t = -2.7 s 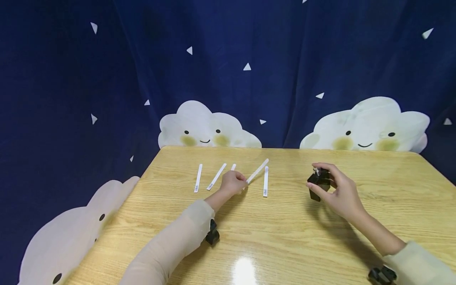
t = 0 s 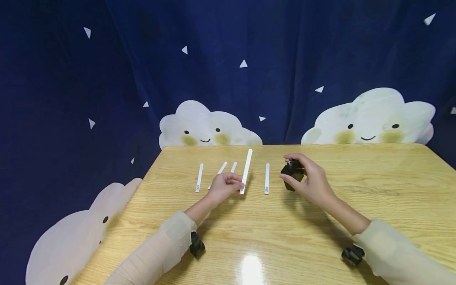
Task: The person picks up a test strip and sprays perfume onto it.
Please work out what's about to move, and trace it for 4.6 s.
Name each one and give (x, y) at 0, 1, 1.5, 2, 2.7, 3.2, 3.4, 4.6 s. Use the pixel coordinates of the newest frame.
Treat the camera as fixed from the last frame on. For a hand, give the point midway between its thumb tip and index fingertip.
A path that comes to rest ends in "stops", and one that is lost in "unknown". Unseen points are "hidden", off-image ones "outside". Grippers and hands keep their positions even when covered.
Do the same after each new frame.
black perfume bottle: (292, 174) (286, 173) (293, 174) (305, 177) (310, 174) (324, 178) (328, 179) (329, 181)
left hand: (245, 184) (250, 186) (247, 185) (246, 180) (247, 180) (256, 181) (261, 182) (270, 187)
right hand: (285, 167) (278, 166) (286, 165) (298, 168) (305, 166) (317, 169) (321, 169) (324, 171)

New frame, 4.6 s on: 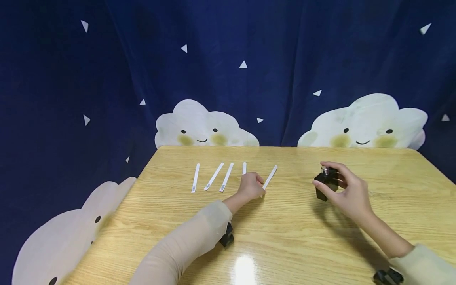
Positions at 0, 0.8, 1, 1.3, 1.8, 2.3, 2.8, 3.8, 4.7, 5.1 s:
white paper test strip: (269, 179) (266, 173) (263, 173) (259, 174) (253, 176) (249, 174) (252, 176) (254, 175) (249, 173) (247, 170)
black perfume bottle: (326, 184) (322, 182) (318, 180) (311, 178) (300, 177) (290, 176) (284, 176) (288, 178) (306, 181) (307, 182)
left hand: (266, 189) (260, 182) (258, 183) (256, 185) (250, 186) (247, 185) (250, 187) (252, 186) (249, 183) (248, 180)
right hand: (321, 174) (316, 173) (311, 171) (304, 169) (292, 168) (282, 168) (278, 167) (281, 171) (297, 173) (299, 174)

